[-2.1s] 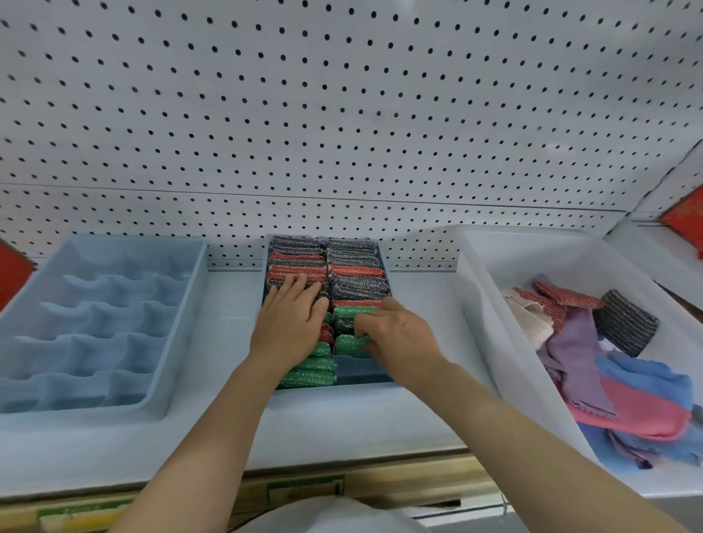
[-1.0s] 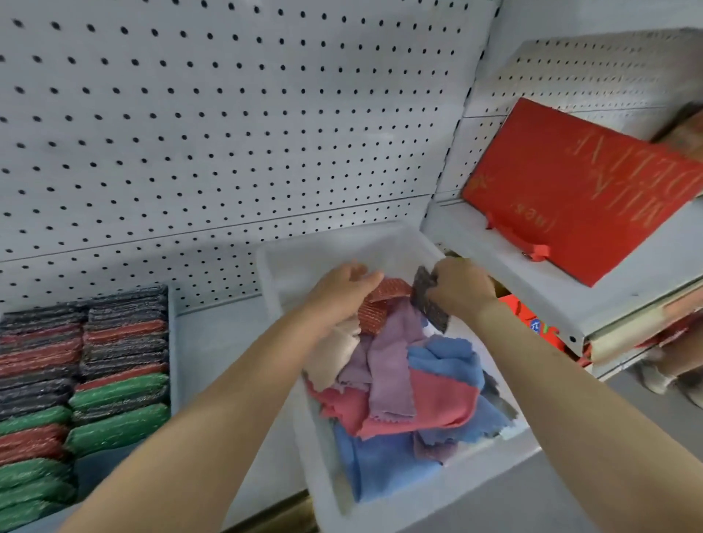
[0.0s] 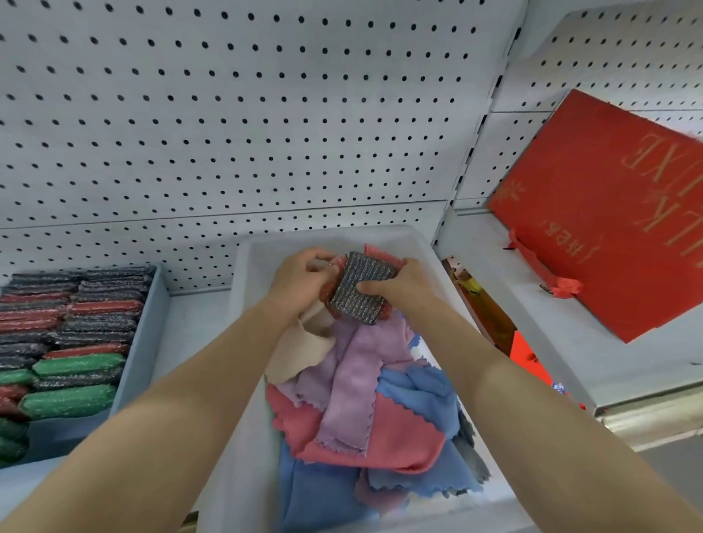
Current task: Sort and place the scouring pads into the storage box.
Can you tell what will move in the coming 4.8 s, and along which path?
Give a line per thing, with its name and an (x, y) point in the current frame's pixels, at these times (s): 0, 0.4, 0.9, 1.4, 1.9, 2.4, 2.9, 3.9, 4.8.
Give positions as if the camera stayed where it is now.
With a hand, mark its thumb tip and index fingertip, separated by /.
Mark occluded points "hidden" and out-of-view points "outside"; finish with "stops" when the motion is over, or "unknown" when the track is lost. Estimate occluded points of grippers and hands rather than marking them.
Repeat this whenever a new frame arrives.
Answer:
dark gray scouring pad: (361, 287) (355, 247) (279, 218) (145, 274) (23, 339) (35, 411) (63, 418) stops
red scouring pad: (380, 259) (374, 214) (335, 209) (127, 292) outside outside outside (40, 435) hidden
red scouring pad: (333, 284) (321, 260) (257, 220) (85, 264) outside outside outside outside outside
left hand: (338, 268)/(337, 259) (323, 220)/(322, 219) (245, 241)/(272, 265) (124, 262)/(139, 258) outside/(21, 314) outside outside outside (1, 371)/(31, 338)
right hand: (351, 290)/(381, 274) (357, 242)/(360, 229) (290, 214)/(310, 212) (152, 263)/(232, 259) (50, 328)/(62, 325) (35, 401)/(44, 371) outside/(25, 361) (81, 438)/(51, 433) outside/(12, 398)

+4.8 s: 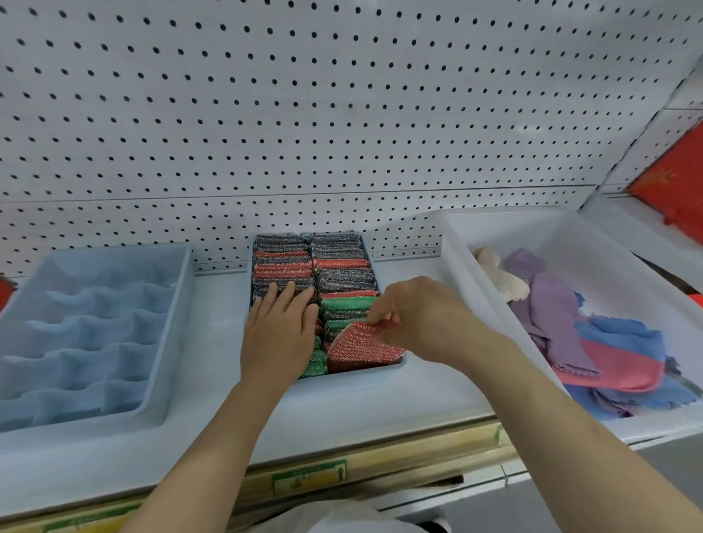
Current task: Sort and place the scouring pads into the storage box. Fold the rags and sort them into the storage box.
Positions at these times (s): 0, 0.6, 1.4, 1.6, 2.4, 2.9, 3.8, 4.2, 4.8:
red scouring pad: (361, 345) (352, 358) (354, 355) (352, 362) (526, 339) (526, 339) hidden hidden hidden
cream rag: (502, 277) (502, 277) (502, 277) (502, 277) (545, 244) (646, 227) (665, 139) (639, 153) (652, 111)
left hand: (311, 303)/(308, 283) (311, 301)/(306, 281) (314, 299)/(310, 283) (311, 303)/(307, 288) (525, 267)/(489, 240) (649, 185)/(618, 159) (651, 21)/(626, 55) (673, 61)/(642, 52) (595, 27)/(599, 32)
right hand: (371, 334)/(361, 315) (350, 351)/(344, 349) (347, 349)/(336, 348) (352, 356)/(361, 363) (550, 210)/(563, 215) (641, 161)/(646, 177) outside/(690, 61) (682, 37)/(691, 29) outside

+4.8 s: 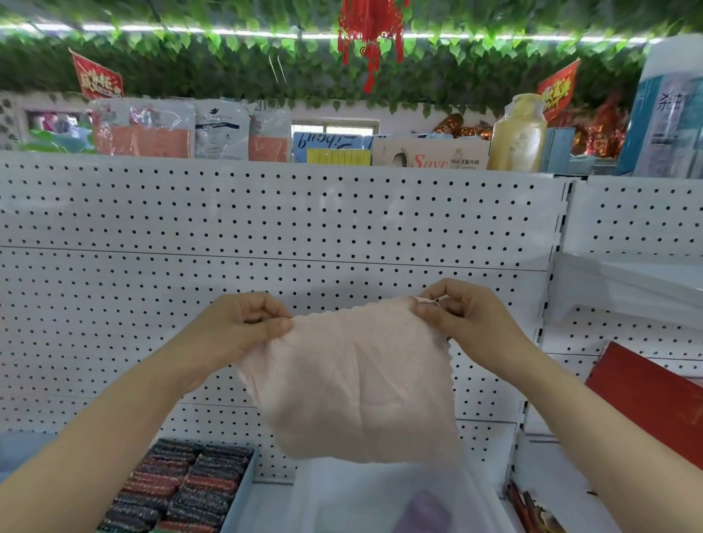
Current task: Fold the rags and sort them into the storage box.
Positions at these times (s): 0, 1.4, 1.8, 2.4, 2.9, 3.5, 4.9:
cream rag: (357, 385) (398, 392) (345, 426) (329, 430) (369, 390) (392, 408) (394, 363)
left hand: (292, 326)/(292, 329) (318, 320)/(325, 322) (303, 316)/(312, 319) (338, 318)/(325, 306) (341, 294)/(316, 285) (372, 333)/(379, 314) (353, 280)/(352, 277)
right hand: (416, 305)/(418, 309) (391, 321)/(393, 330) (407, 311)/(399, 320) (364, 331)/(348, 333) (366, 317)/(368, 319) (417, 316)/(421, 319) (427, 280)/(412, 282)

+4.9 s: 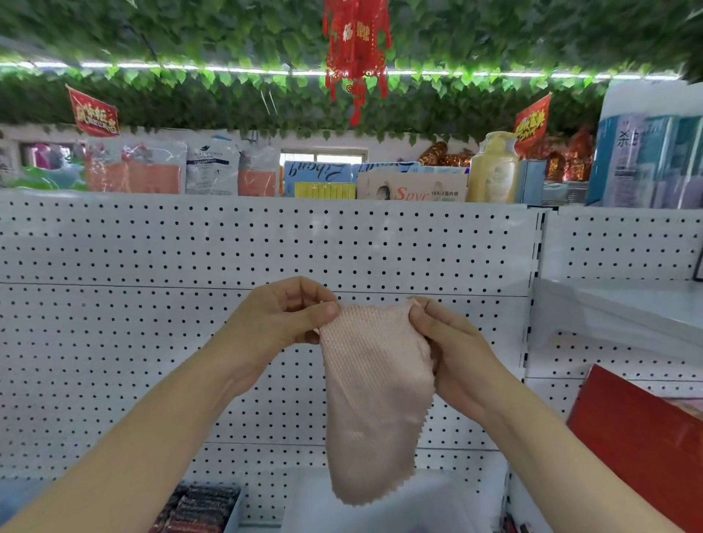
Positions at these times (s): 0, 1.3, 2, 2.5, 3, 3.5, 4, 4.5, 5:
cream rag: (376, 398) (367, 395) (338, 376) (327, 401) (326, 391) (325, 424) (367, 356) (361, 361) (356, 369)
left hand: (336, 313)/(335, 310) (364, 342)/(352, 328) (332, 287)/(328, 285) (332, 315)/(331, 311) (322, 297)/(319, 292) (311, 323)/(311, 323) (326, 333)/(348, 344) (350, 358)/(356, 357) (346, 378)/(341, 336)
right hand: (408, 311)/(395, 313) (364, 330)/(358, 317) (342, 485)/(342, 472) (327, 423)/(343, 388) (344, 417)/(339, 421) (320, 432)/(315, 421) (365, 321)/(359, 318) (364, 334)/(359, 333) (367, 383)/(361, 346)

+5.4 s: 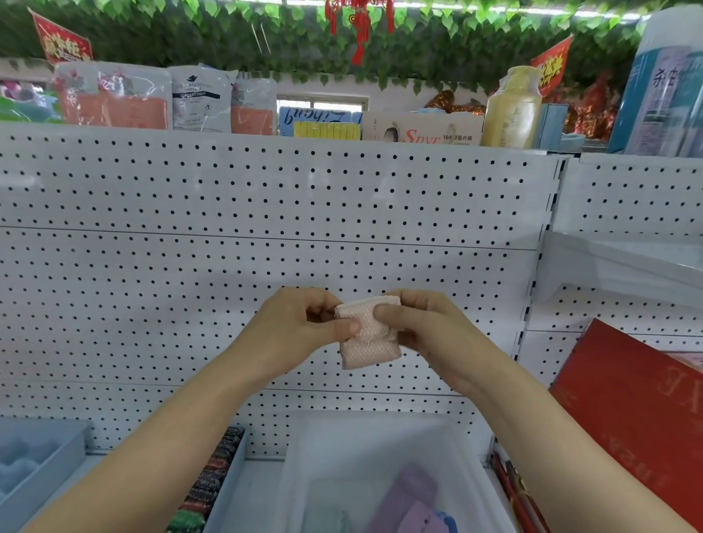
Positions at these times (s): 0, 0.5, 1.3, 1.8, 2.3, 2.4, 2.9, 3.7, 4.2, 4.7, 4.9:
cream rag: (369, 332) (327, 359) (251, 312) (56, 374) outside (6, 419) (17, 451) (10, 463) (11, 462) (17, 462) (17, 462)
light blue divided storage box: (33, 464) (33, 464) (33, 464) (33, 464) outside outside outside outside outside (31, 480) (31, 480)
left hand: (358, 325)/(354, 321) (319, 349)/(318, 343) (244, 314)/(245, 296) (27, 379)/(40, 359) outside outside outside outside outside outside (148, 434)/(153, 401)
right hand: (378, 313)/(368, 316) (326, 351)/(329, 343) (265, 310)/(262, 296) (58, 391)/(74, 384) outside/(0, 420) outside/(11, 422) (12, 462)/(23, 452) (9, 461)/(18, 463) (8, 460)/(19, 458) (49, 402)/(62, 390) (168, 393)/(174, 383)

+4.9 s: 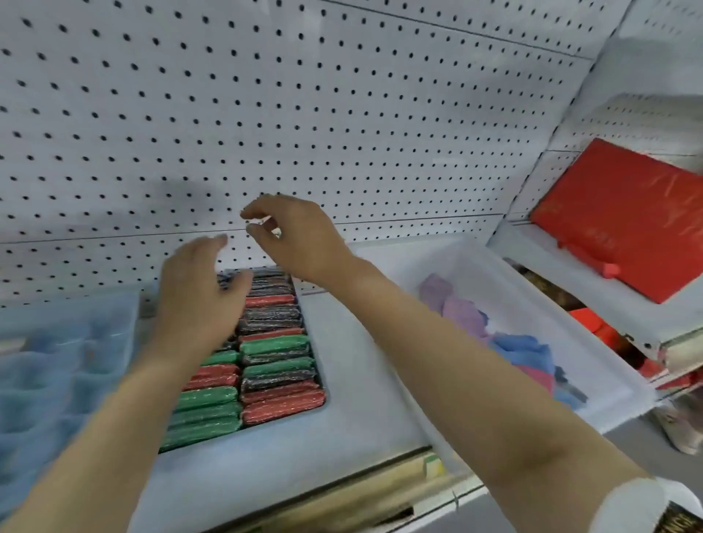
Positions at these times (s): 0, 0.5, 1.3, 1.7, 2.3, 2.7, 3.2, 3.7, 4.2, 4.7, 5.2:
lilac rag: (465, 316) (451, 346) (510, 251) (529, 194) (527, 186) (531, 178) (535, 162) (518, 193) (562, 155) (587, 121) (583, 130)
left hand: (250, 270)/(224, 240) (413, 331)/(416, 314) (504, 215)/(483, 195) (476, 117)/(477, 109) (479, 83)/(467, 59) (503, 72)/(503, 72) (523, 57)/(529, 51) (474, 53)/(464, 58) (483, 114)/(479, 130) (549, 111)/(508, 108) (517, 122)/(512, 115)
right hand: (253, 226)/(247, 216) (461, 302)/(442, 289) (517, 208)/(500, 203) (536, 127)/(523, 130) (541, 87)/(529, 89) (527, 74)/(535, 82) (517, 124)/(498, 93) (505, 195)/(479, 192) (589, 107)/(547, 101) (591, 58)/(551, 78) (594, 57)/(564, 70)

